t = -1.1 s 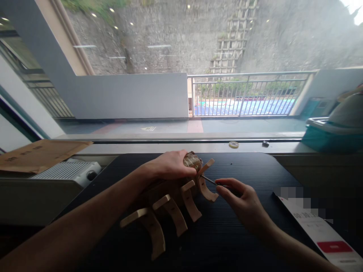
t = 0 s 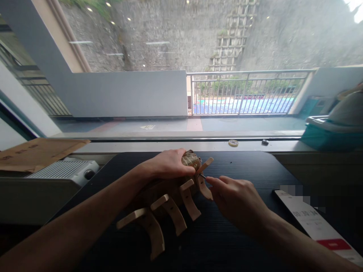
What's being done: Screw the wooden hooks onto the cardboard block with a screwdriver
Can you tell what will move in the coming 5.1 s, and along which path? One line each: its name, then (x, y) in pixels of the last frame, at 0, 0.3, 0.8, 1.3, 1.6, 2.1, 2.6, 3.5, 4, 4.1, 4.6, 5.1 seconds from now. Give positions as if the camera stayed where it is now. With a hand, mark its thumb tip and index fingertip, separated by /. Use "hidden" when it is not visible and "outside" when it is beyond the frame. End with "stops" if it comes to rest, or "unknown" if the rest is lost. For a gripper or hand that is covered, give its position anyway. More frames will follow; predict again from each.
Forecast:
black-handled screwdriver: (209, 180) (215, 180) (213, 182) (216, 180) (217, 182) (219, 180) (217, 183) (216, 180) (217, 178) (218, 179) (215, 183) (223, 191)
right hand: (216, 188)/(205, 182) (212, 181)/(210, 180) (219, 188)/(213, 186) (217, 177)/(213, 181) (221, 190)/(214, 180) (220, 179)/(216, 179) (217, 186)/(213, 182) (217, 180)/(213, 177) (218, 181)/(213, 178) (220, 177)/(214, 178) (217, 187)/(211, 181) (228, 196)/(222, 189)

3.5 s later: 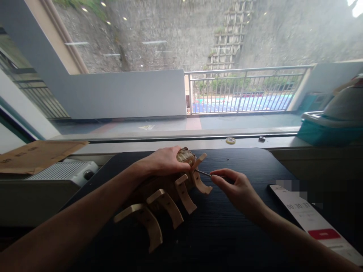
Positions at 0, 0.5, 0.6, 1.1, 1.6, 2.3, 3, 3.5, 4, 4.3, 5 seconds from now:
wooden block with four curved wooden hooks: (163, 193) (164, 193) (164, 193) (163, 193) (161, 190) (159, 189) (159, 188) (157, 185) stops
black-handled screwdriver: (212, 176) (213, 175) (214, 176) (210, 179) (219, 187) (212, 185) (211, 182) (207, 179) (206, 180) (209, 178) (209, 180)
left hand: (192, 167)/(184, 162) (191, 167)/(184, 162) (192, 167)/(184, 162) (191, 167)/(184, 162) (189, 165)/(184, 161) (188, 164)/(183, 160) (186, 162)/(182, 159) (184, 159)/(182, 157) stops
right hand: (213, 177)/(209, 174) (214, 177)/(208, 175) (215, 173)/(211, 174) (213, 183)/(207, 178) (223, 192)/(218, 185) (215, 191)/(209, 182) (213, 180)/(209, 180) (214, 184)/(206, 177) (217, 185)/(205, 180) (211, 179)/(208, 178) (211, 182)/(207, 179)

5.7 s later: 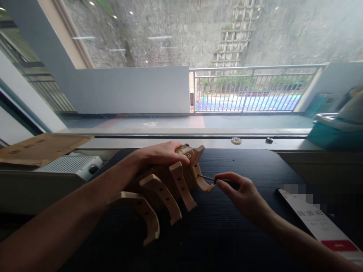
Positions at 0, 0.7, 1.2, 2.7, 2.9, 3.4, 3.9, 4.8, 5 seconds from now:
black-handled screwdriver: (216, 181) (215, 180) (211, 179) (212, 176) (213, 177) (211, 181) (208, 183) (211, 177) (212, 177)
right hand: (217, 182)/(214, 179) (215, 182)/(213, 178) (214, 184)/(209, 179) (210, 178)/(207, 175) (211, 182)/(208, 175) (214, 182)/(208, 175) (224, 189)/(211, 188) (213, 179)/(208, 177) (213, 175)/(210, 175)

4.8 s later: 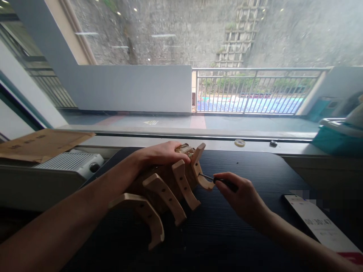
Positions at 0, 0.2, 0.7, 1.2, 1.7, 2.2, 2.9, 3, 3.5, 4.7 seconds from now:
wooden block with four curved wooden hooks: (165, 187) (165, 187) (164, 187) (162, 186) (164, 190) (164, 188) (163, 187) (160, 187) (163, 187) (151, 193)
right hand: (218, 183)/(213, 180) (219, 179)/(214, 178) (217, 182)/(213, 178) (223, 188)/(212, 184) (225, 192)/(216, 182) (217, 183)/(213, 181) (218, 179)/(215, 180) (219, 183)/(215, 178) (215, 181)/(210, 178) (220, 185)/(213, 185)

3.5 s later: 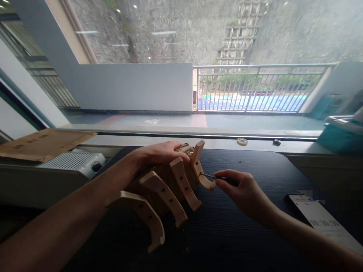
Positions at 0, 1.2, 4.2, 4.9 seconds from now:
wooden block with four curved wooden hooks: (164, 187) (152, 193) hidden (166, 201)
left hand: (191, 159)/(188, 157) (179, 160)/(186, 154) unknown
right hand: (217, 181)/(212, 178) (223, 185)/(215, 185) (222, 187)/(213, 185) (222, 187)/(217, 174)

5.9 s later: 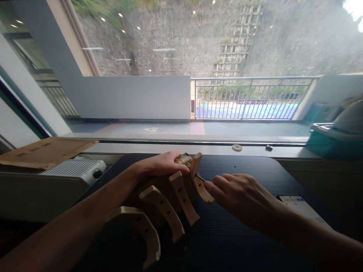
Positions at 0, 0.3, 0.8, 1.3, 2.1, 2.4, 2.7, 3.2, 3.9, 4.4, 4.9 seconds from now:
black-handled screwdriver: (206, 181) (210, 177) (208, 173) (207, 178) (208, 180) (213, 180) (207, 181) (209, 183) (211, 176) (211, 179) (207, 176)
right hand: (219, 191)/(214, 197) (211, 176)/(208, 175) (215, 177)/(209, 177) (222, 185)/(211, 184) (213, 186)/(206, 182) (212, 183)/(209, 176) (218, 190)/(209, 187) (220, 189)/(209, 182) (218, 181)/(209, 172) (214, 180)/(211, 183) (210, 177)/(206, 175)

